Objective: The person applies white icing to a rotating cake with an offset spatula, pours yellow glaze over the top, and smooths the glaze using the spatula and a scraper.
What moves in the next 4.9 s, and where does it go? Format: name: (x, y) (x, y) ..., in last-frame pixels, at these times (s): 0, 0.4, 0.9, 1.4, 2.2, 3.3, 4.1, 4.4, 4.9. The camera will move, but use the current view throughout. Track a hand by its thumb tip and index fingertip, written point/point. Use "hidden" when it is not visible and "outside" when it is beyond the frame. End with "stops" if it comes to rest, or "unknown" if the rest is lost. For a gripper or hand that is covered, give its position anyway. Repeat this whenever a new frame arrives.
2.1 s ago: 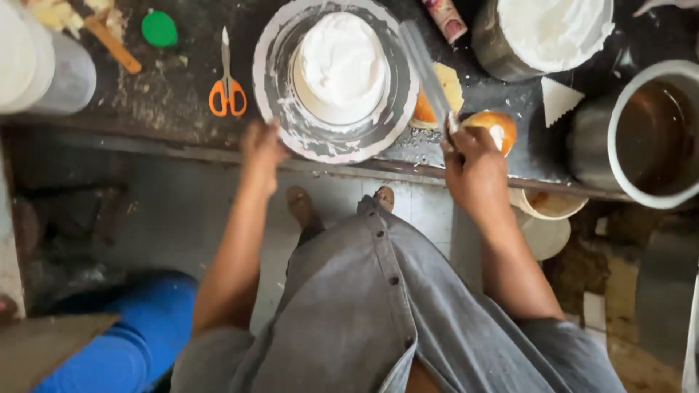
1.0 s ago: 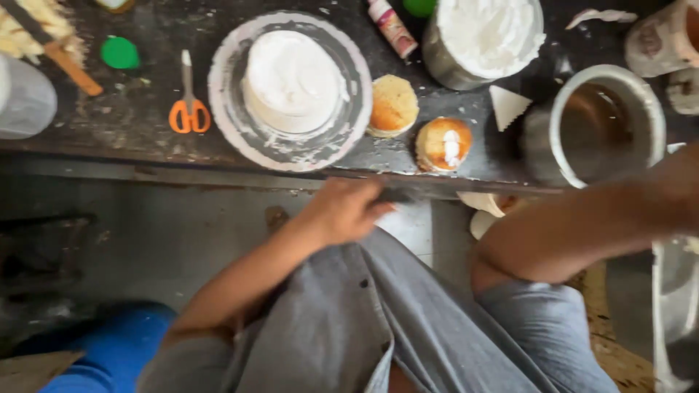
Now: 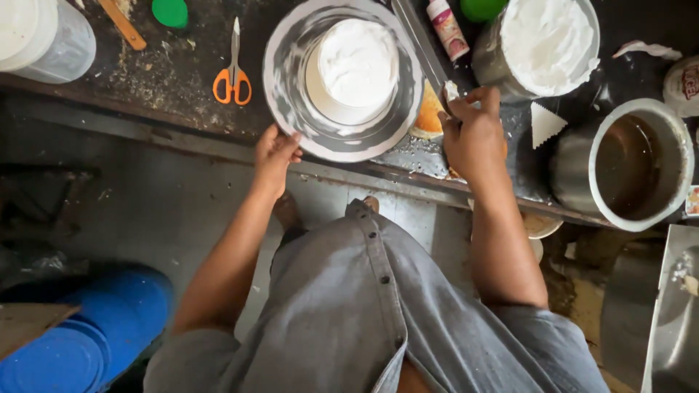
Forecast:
long metal icing spatula with black handle: (435, 79) (402, 90) (456, 99) (451, 107) (418, 100) (477, 116) (433, 97) (408, 93) (404, 112)
round metal cake turntable: (343, 81) (342, 83) (350, 80) (350, 80) (346, 85) (364, 84) (349, 86) stops
left hand: (295, 134)/(292, 124) (297, 136)/(297, 130) (415, 188)/(413, 184) (399, 175)/(391, 183) (297, 135)/(295, 132) (408, 177)/(398, 177) (304, 139)/(301, 136) (308, 139)/(303, 132) (370, 189)/(376, 175)
right hand: (445, 120)/(449, 110) (412, 131)/(414, 119) (470, 133)/(464, 129) (535, 114)/(526, 103) (422, 132)/(427, 121) (610, 102)/(615, 104) (435, 130)/(441, 121) (414, 127)/(419, 117) (404, 138)/(393, 131)

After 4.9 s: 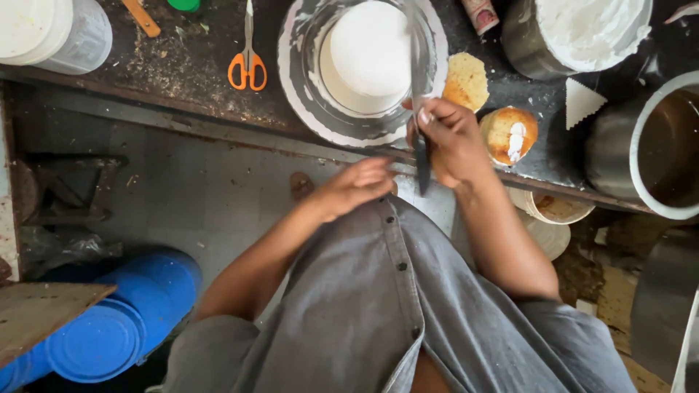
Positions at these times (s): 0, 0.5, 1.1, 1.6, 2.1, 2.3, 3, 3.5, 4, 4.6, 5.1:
long metal icing spatula with black handle: (418, 93) (482, 101) (466, 69) (408, 73) (520, 115) (501, 147) (468, 63) (414, 69) (425, 73) (451, 66) (468, 64)
left hand: (383, 174)/(390, 159) (421, 170)/(406, 165) (306, 102)/(284, 83) (328, 130)/(316, 119) (448, 176)/(435, 162) (441, 174)/(422, 159) (306, 100)/(295, 85) (313, 120)/(274, 86) (398, 168)/(400, 160) (415, 145)/(408, 153) (322, 118)/(322, 123)
right hand: (419, 120)/(407, 113) (648, 68)/(669, 51) (464, 116)/(472, 103) (415, 116)/(420, 104) (523, 95)/(521, 88) (672, 71)/(680, 55) (466, 104)/(474, 95) (422, 110)/(425, 96) (429, 113)/(423, 109) (473, 106)/(476, 85) (468, 109)/(476, 99)

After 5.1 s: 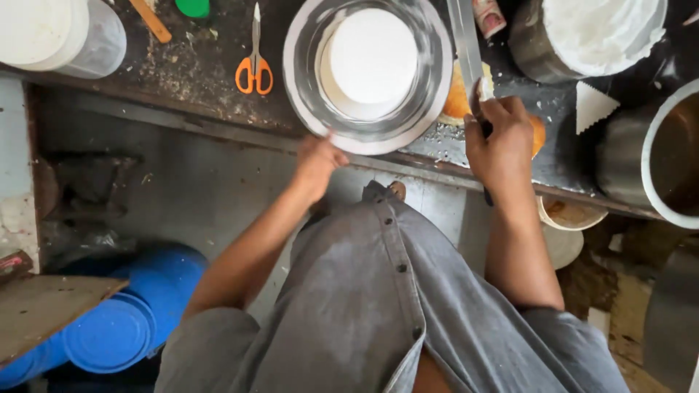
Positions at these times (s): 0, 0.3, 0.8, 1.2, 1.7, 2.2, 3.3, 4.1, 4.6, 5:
long metal icing spatula with black handle: (471, 76) (457, 83) (428, 86) (375, 134) (486, 169) (444, 72) (168, 29) (196, 6) (246, 113) (250, 133)
white plastic tub of yellow glaze: (66, 35) (66, 35) (66, 35) (66, 35) (66, 35) hidden (56, 25) outside (71, 26) (68, 20)
round white plastic lid: (35, 27) (35, 27) (35, 27) (35, 27) (35, 27) hidden (79, 26) (219, 18) (232, 158) (232, 158)
left hand: (329, 125)/(329, 130) (321, 125)/(324, 124) (345, 138)/(349, 136) (375, 171)/(378, 162) (446, 198)/(430, 184) (433, 187)/(421, 165) outside outside outside/(32, 8) outside
right hand: (471, 120)/(478, 111) (458, 120)/(464, 113) (435, 129)/(439, 118) (405, 164)/(398, 147) outside (423, 142)/(432, 84) (167, 70)/(167, 28) (181, 42)/(193, 14) (226, 117)/(241, 115) (228, 139)/(239, 144)

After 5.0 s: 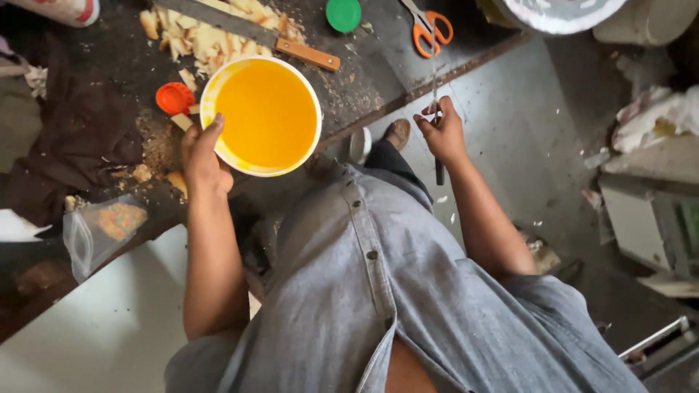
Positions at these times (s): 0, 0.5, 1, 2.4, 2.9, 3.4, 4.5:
long metal icing spatula with black handle: (435, 98) (493, 105) outside outside outside outside (373, 171)
white plastic tub of yellow glaze: (261, 116) (324, 108) outside hidden hidden hidden hidden
left hand: (219, 120)/(219, 110) (276, 98)/(272, 83) outside unknown
right hand: (416, 119)/(430, 116) (485, 139)/(487, 112) outside outside outside (671, 8)/outside (385, 177)/(382, 172)

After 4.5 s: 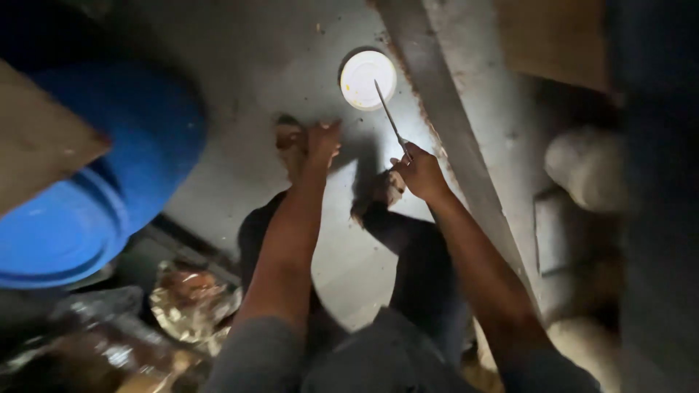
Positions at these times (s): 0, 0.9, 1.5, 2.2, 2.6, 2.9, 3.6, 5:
long metal icing spatula with black handle: (401, 140) (404, 143) (397, 239) hidden outside outside outside outside
round white plastic lid: (368, 80) (369, 86) (316, 105) hidden hidden hidden hidden hidden
left hand: (344, 107)/(338, 116) (348, 93)/(342, 90) (308, 138)/(294, 115) unknown
right hand: (394, 164)/(398, 155) (398, 148)/(396, 151) (391, 257)/(382, 229) unknown

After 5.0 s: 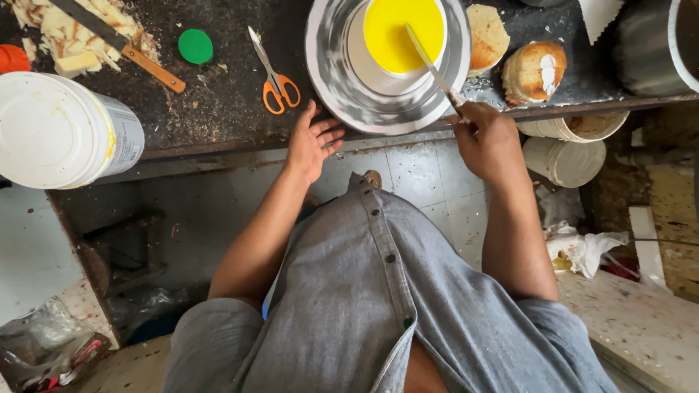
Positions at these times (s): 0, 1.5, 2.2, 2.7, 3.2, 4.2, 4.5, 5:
long metal icing spatula with black handle: (446, 91) (439, 93) (436, 87) (436, 91) (436, 91) (461, 83) (455, 90) (451, 95)
left hand: (310, 104)/(321, 107) (317, 103)/(320, 105) (347, 125)/(343, 124) (329, 109)/(328, 112) (356, 130)/(356, 134) (309, 74)/(310, 72) (309, 59)/(304, 56) (372, 158)/(370, 152)

